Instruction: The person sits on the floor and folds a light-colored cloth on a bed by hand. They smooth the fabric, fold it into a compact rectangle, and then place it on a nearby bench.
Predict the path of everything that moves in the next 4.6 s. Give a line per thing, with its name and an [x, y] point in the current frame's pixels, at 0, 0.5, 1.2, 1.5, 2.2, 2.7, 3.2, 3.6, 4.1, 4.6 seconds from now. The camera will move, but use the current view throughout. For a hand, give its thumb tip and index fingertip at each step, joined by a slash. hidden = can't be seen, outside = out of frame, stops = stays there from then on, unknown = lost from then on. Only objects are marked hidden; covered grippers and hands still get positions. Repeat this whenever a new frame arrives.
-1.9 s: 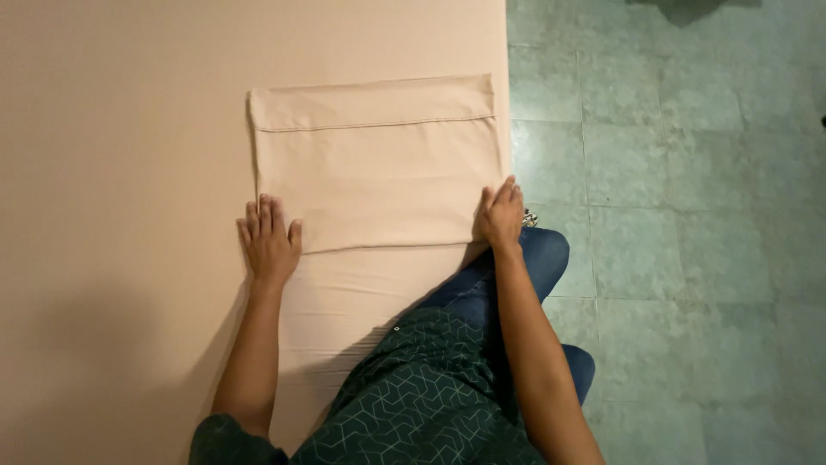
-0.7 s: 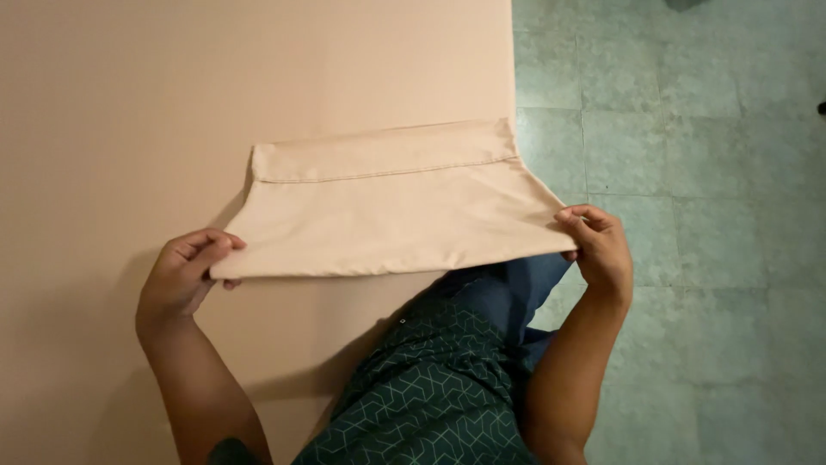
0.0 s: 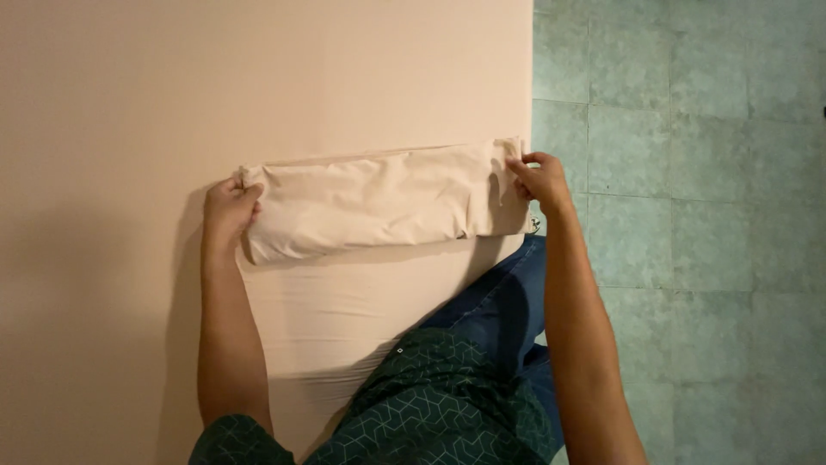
peach pillowcase cloth: [385, 200] [390, 189] [389, 191] [384, 194] [368, 196] [385, 206] [391, 201] [373, 190] stops
left hand: [259, 188]/[251, 188] [252, 163]/[250, 161] [256, 205]/[232, 207] [263, 238]/[247, 237] [238, 224]/[235, 229] [255, 207]/[242, 220] [247, 206]/[233, 215] [357, 190]/[344, 162] [362, 184]/[348, 153] [423, 196]/[402, 161]
right hand: [510, 157]/[522, 160] [521, 145]/[524, 156] [507, 164]/[532, 158] [510, 209]/[523, 208] [511, 206]/[510, 206] [501, 198]/[514, 204] [517, 199]/[517, 202] [379, 194]/[383, 160] [453, 163]/[475, 135] [445, 162]/[469, 135]

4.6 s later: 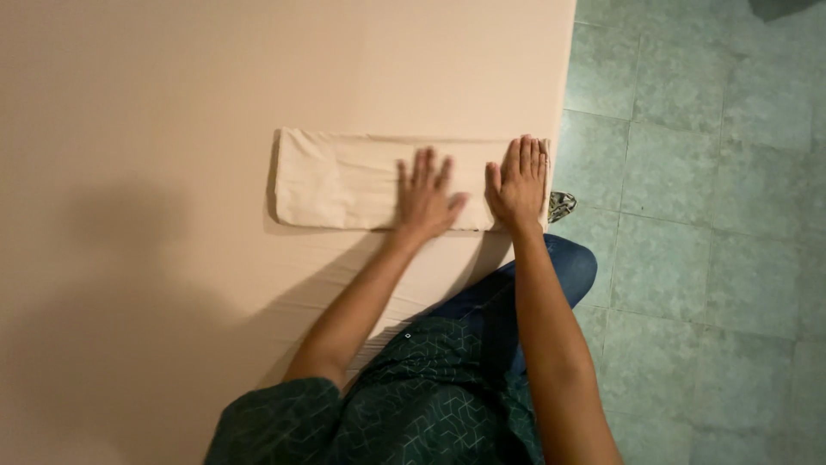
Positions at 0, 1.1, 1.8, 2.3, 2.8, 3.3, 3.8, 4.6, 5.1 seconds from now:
peach pillowcase cloth: [394, 182] [394, 182] [432, 177] [421, 178] [437, 187] [444, 157] [461, 164] [504, 261] [482, 207]
left hand: [462, 195]/[444, 158] [340, 167]/[319, 137] [322, 155]/[290, 132] [298, 160]/[285, 148] [289, 200]/[272, 168] [386, 247]/[377, 245] [404, 242]/[394, 231] [461, 305]/[482, 297] [432, 233]/[415, 219]
right hand: [488, 163]/[515, 139] [372, 182]/[384, 148] [524, 178]/[547, 161] [544, 184]/[548, 185] [603, 89]/[602, 87] [497, 156]/[509, 134] [453, 242]/[439, 221] [508, 309]/[519, 315] [504, 244]/[508, 235]

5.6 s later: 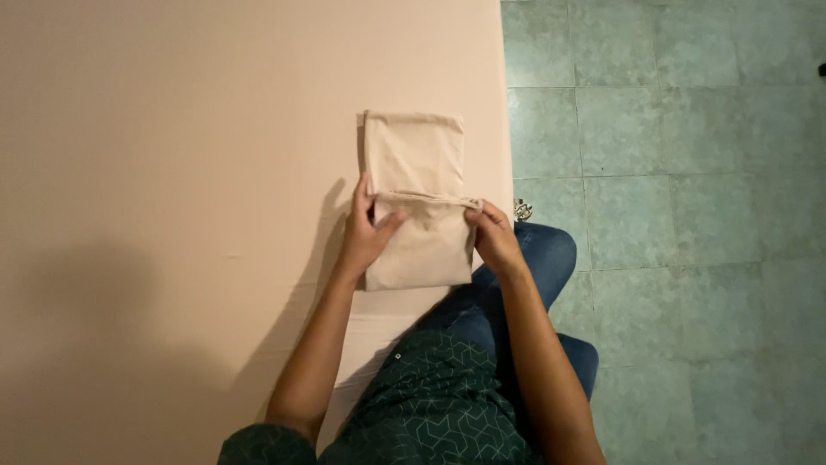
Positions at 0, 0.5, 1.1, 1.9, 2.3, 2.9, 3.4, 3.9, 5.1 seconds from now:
peach pillowcase cloth: [417, 204] [414, 198] [415, 189] [406, 164] [406, 164] [408, 166] [409, 168] [416, 171] [410, 156]
left hand: [408, 217]/[365, 174] [381, 181]/[366, 158] [377, 134]/[374, 109] [388, 169]/[368, 134] [405, 184]/[393, 154] [450, 167]/[440, 134] [441, 182]/[434, 149] [421, 210]/[413, 179] [398, 171]/[382, 137]
right hand: [470, 213]/[465, 204] [462, 174]/[461, 183] [456, 132]/[458, 136] [399, 192]/[406, 157] [478, 220]/[485, 188] [463, 232]/[467, 207] [458, 227]/[463, 217] [457, 231]/[458, 221] [402, 154]/[420, 120]

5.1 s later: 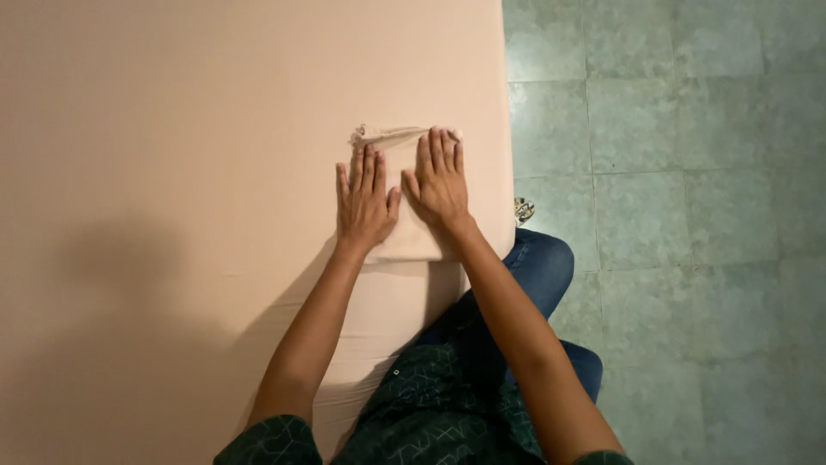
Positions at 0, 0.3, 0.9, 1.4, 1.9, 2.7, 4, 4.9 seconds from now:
peach pillowcase cloth: [405, 194] [405, 194] [405, 194] [405, 194] [405, 194] [420, 237] [417, 216] [404, 218]
left hand: [399, 190]/[382, 156] [401, 184]/[385, 150] [396, 163]/[381, 130] [409, 208]/[399, 175] [389, 244]/[384, 204] [383, 268]/[388, 258] [418, 215]/[417, 184] [385, 209]/[367, 196]
right hand: [403, 172]/[422, 137] [415, 151]/[436, 117] [426, 201]/[451, 169] [439, 196]/[454, 166] [421, 254]/[434, 196] [469, 261]/[463, 250] [420, 207]/[423, 183] [428, 212]/[444, 201]

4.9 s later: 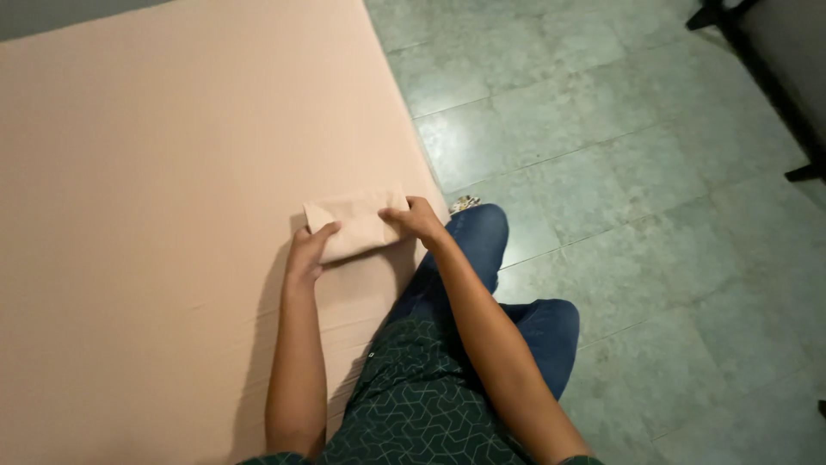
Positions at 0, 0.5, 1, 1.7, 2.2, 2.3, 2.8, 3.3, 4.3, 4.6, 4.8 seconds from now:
peach pillowcase cloth: [359, 225] [467, 233] [507, 261] [578, 208] [587, 121] [600, 100] [655, 24] outside outside outside outside
left hand: [343, 226]/[327, 223] [435, 217]/[423, 215] [482, 250]/[464, 232] [561, 169]/[550, 176] [579, 81]/[569, 90] [588, 62]/[574, 72] outside outside outside outside outside
right hand: [379, 217]/[392, 208] [520, 215]/[510, 219] [550, 255]/[544, 257] [628, 205]/[623, 206] [641, 122]/[635, 124] [648, 108]/[643, 111] [703, 31]/[696, 34] outside outside outside outside

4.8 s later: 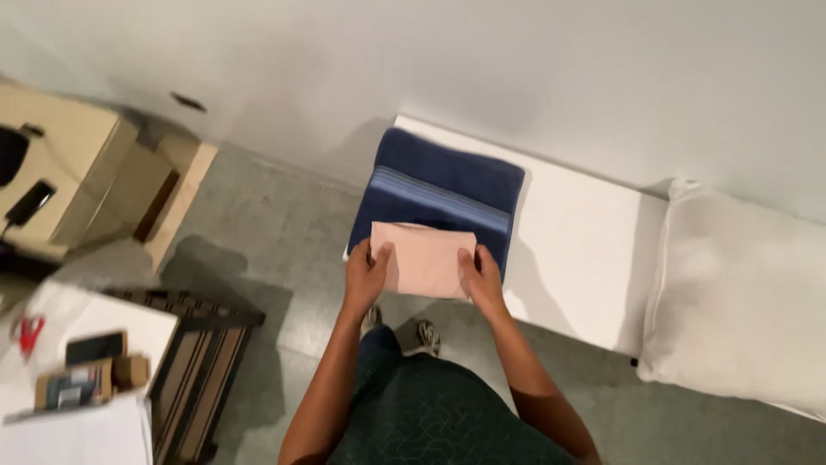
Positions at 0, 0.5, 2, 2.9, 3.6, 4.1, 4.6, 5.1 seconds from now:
peach pillowcase cloth: [423, 261] [429, 196] [406, 160] hidden hidden hidden hidden hidden
left hand: [391, 246]/[383, 243] [403, 176]/[387, 162] [444, 281]/[457, 253] outside outside outside outside outside
right hand: [461, 249]/[462, 252] [467, 195]/[483, 190] [452, 281]/[466, 267] outside outside outside outside outside

